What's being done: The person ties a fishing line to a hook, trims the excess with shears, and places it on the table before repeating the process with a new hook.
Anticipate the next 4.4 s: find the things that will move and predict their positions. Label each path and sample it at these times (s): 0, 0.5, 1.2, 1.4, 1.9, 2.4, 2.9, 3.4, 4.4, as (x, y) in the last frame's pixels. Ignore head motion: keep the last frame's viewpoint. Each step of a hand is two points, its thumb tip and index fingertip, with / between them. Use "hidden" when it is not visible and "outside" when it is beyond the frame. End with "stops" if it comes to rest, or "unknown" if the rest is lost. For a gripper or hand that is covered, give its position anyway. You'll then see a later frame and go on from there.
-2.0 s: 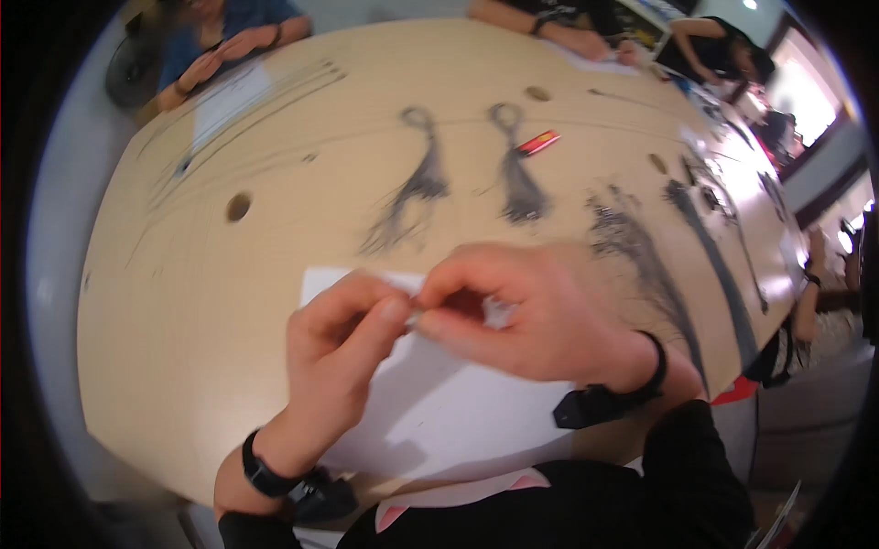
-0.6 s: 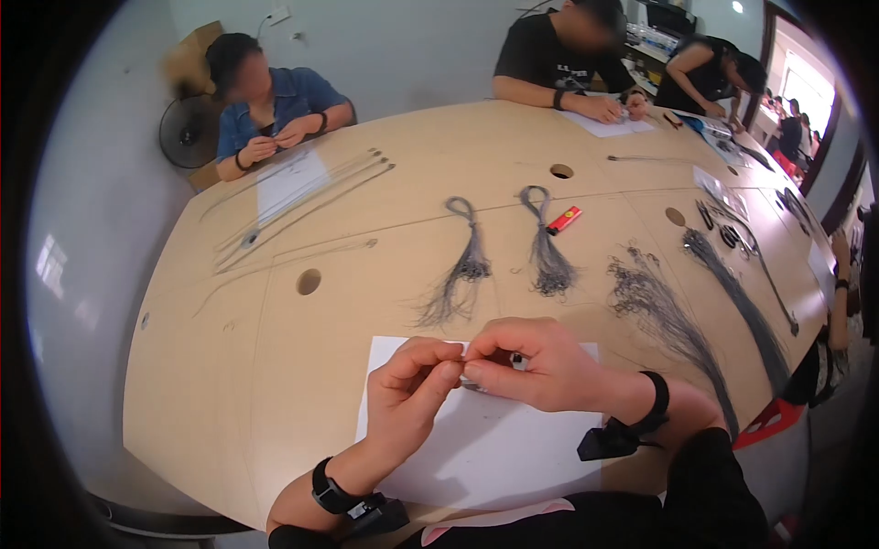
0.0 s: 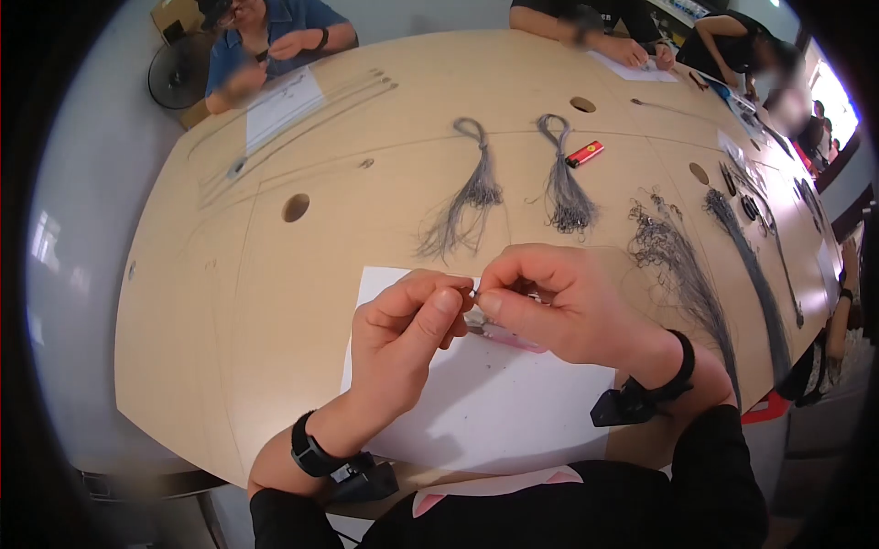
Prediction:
fishing hook with thin line: (472, 294) (480, 300) (393, 294) (303, 312) (248, 467) hidden hidden hidden (282, 445)
left hand: (446, 301)/(467, 290) (461, 313)/(467, 285) (245, 241)/(271, 220) (84, 297)/(83, 283) unknown
right hand: (495, 303)/(488, 301) (488, 297)/(483, 299) (481, 341)/(484, 334) (519, 371)/(513, 360) (591, 476)/(581, 464) outside (553, 547)/(558, 540) (503, 530)/(497, 528) (552, 415)/(547, 411)

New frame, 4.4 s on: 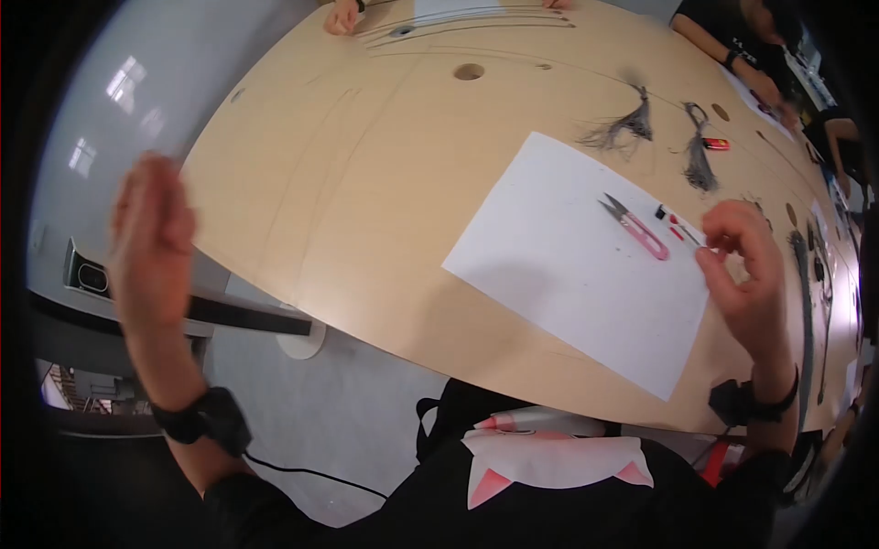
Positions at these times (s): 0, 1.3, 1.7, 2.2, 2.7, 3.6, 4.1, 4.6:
fishing hook with thin line: (412, 226) (369, 162) (363, 161) (385, 124) stops
left hand: (143, 175)/(167, 160) (372, 82)/(366, 84) (367, 80)/(362, 82) (373, 84)/(370, 85) (357, 94)/(350, 90) (623, 163)/(637, 129) (623, 191)/(628, 171) (621, 201)/(622, 182)
right hand: (709, 254)/(717, 235) (719, 269)/(721, 253) (722, 265)/(725, 252) (723, 263)/(727, 249) (740, 268)/(744, 260) (777, 200)/(780, 203) (762, 199)/(770, 208) (765, 202)/(770, 205)

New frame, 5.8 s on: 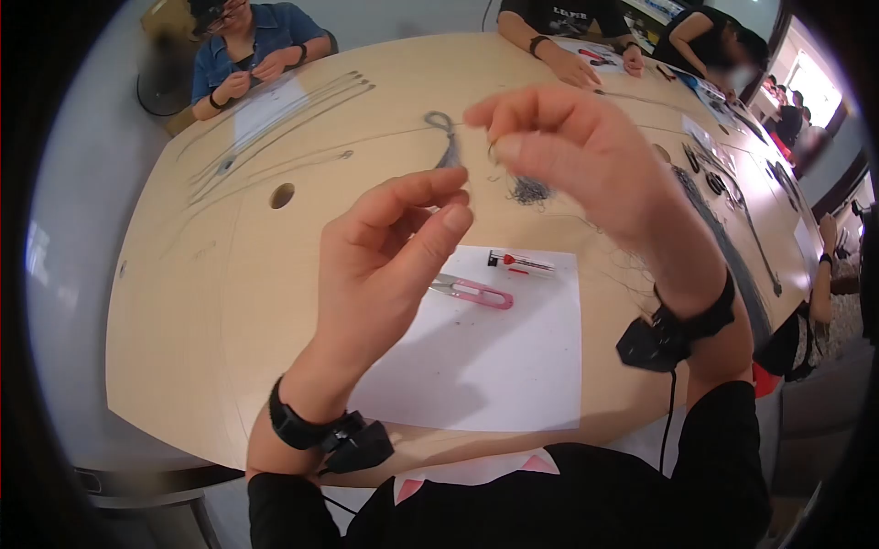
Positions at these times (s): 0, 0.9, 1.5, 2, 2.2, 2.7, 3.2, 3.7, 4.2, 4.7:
fishing hook with thin line: (493, 151) (447, 212) (441, 202) (455, 204) (455, 205) (446, 199) (459, 215) stops
left hand: (455, 221)/(457, 186) (446, 231)/(445, 219) (435, 226)/(426, 206) (442, 230)/(438, 207) (440, 235)/(440, 208) (443, 226)/(442, 219) (448, 237)/(451, 224) (449, 237)/(444, 234) (455, 236)/(457, 226) (457, 241)/(455, 236)
right hand: (510, 143)/(495, 135) (469, 225)/(450, 187) (462, 227)/(464, 205) (472, 214)/(477, 202) (468, 217)/(475, 206) (489, 205)/(487, 188) (487, 208)/(471, 193) (480, 223)/(468, 209) (484, 209)/(468, 194) (475, 214)/(461, 186)

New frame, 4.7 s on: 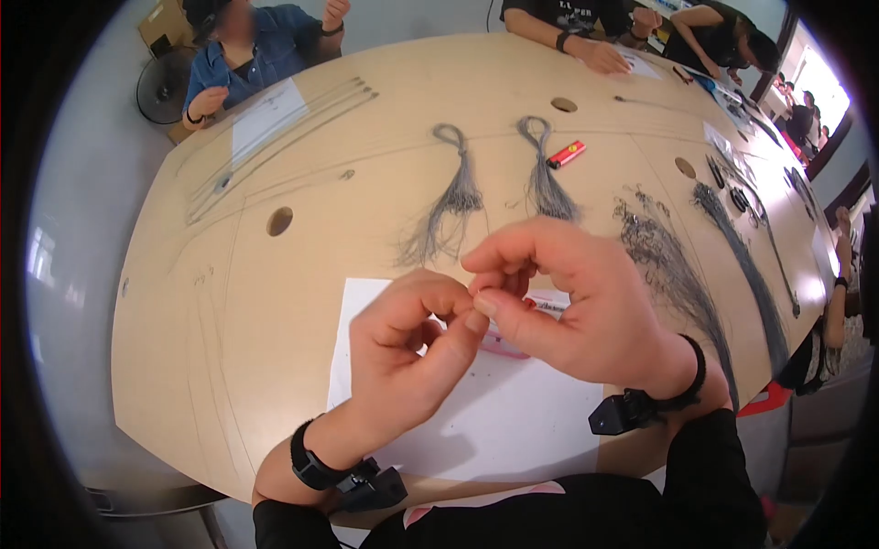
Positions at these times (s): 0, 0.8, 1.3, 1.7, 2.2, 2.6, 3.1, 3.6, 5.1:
fishing hook with thin line: (475, 295) (102, 361) hidden (460, 309) (468, 284) (471, 287) (475, 284) (474, 284) (471, 290)
left hand: (475, 320)/(473, 316) (165, 257)/(180, 245) unknown
right hand: (499, 299)/(481, 262) (452, 407)/(435, 387) (502, 512)/(501, 491) (509, 318)/(493, 282) (515, 307)/(497, 266) (500, 305)/(493, 260) (511, 290)/(487, 241) (505, 292)/(485, 242) (499, 282)/(475, 257)

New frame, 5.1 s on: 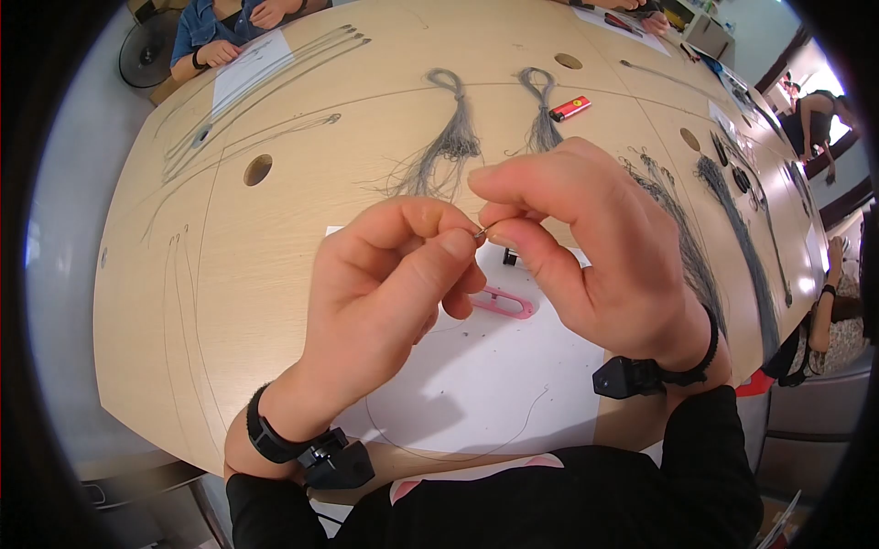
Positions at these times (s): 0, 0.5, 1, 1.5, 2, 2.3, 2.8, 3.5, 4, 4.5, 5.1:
fishing hook with thin line: (482, 232) (465, 205) (476, 219) (489, 249) (479, 225) (473, 212) (473, 209) (476, 212) (417, 180) (413, 182) (424, 192)
pink thread shears: (497, 302) (497, 302) (497, 302) (497, 302) (497, 302) (497, 302) (497, 302) (497, 302) (471, 290) (471, 288) (570, 207)
left hand: (450, 234)/(465, 232) (438, 224)/(456, 229) (460, 243)/(470, 232) (468, 256)/(476, 247) (445, 233)/(453, 221) (456, 216)/(467, 209) (457, 218)/(470, 211) (453, 222)/(471, 221) (381, 183)/(404, 183) (390, 201)/(411, 202) (399, 210)/(425, 213)
right hand: (516, 224)/(495, 185) (519, 219)/(509, 160) (509, 233)/(501, 180) (509, 248)/(496, 194) (524, 242)/(505, 172) (504, 226)/(483, 153) (496, 235)/(472, 142) (523, 223)/(502, 153) (495, 304)/(487, 280) (504, 303)/(496, 293) (516, 237)/(524, 173)

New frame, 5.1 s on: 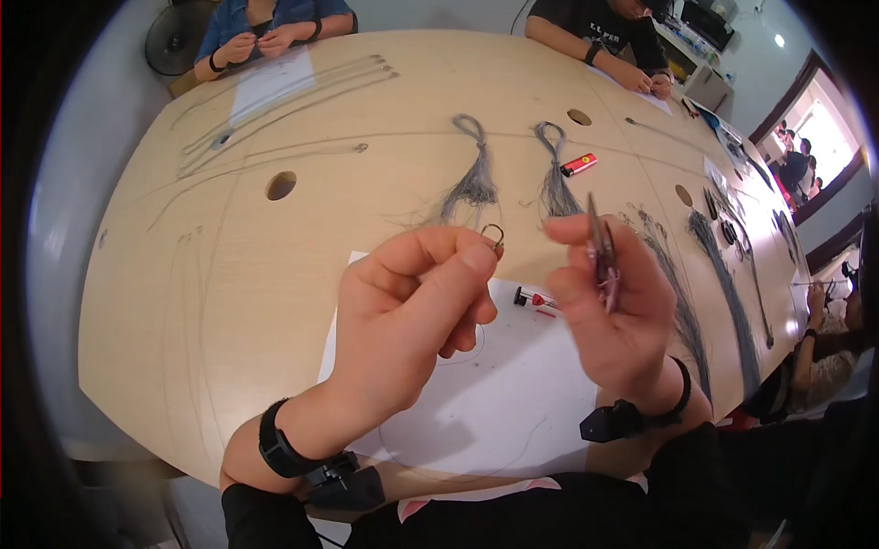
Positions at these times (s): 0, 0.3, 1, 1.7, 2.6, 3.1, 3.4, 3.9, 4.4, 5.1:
fishing hook with thin line: (493, 236) (524, 267) (491, 241) (494, 244) (498, 247) (496, 244) (491, 234) (485, 224) stops
pink thread shears: (602, 258) (581, 271) (528, 293) (541, 291) (537, 277) (534, 271) (527, 264) (514, 257) stops
left hand: (475, 248)/(488, 253) (509, 279)/(517, 280) (475, 257)/(485, 246) (470, 262)/(489, 256) (479, 268)/(503, 257) (481, 259)/(508, 258) (468, 250)/(507, 245) (454, 238)/(504, 232) (476, 253)/(504, 241) (471, 249)/(501, 242)
right hand: (560, 278)/(568, 230) (535, 291)/(546, 256) (525, 308)/(537, 257) (504, 322)/(522, 246) (508, 308)/(518, 250) (509, 305)/(517, 250) (502, 307)/(517, 242) (498, 294)/(511, 238) (493, 295)/(508, 240) (492, 293)/(503, 239)

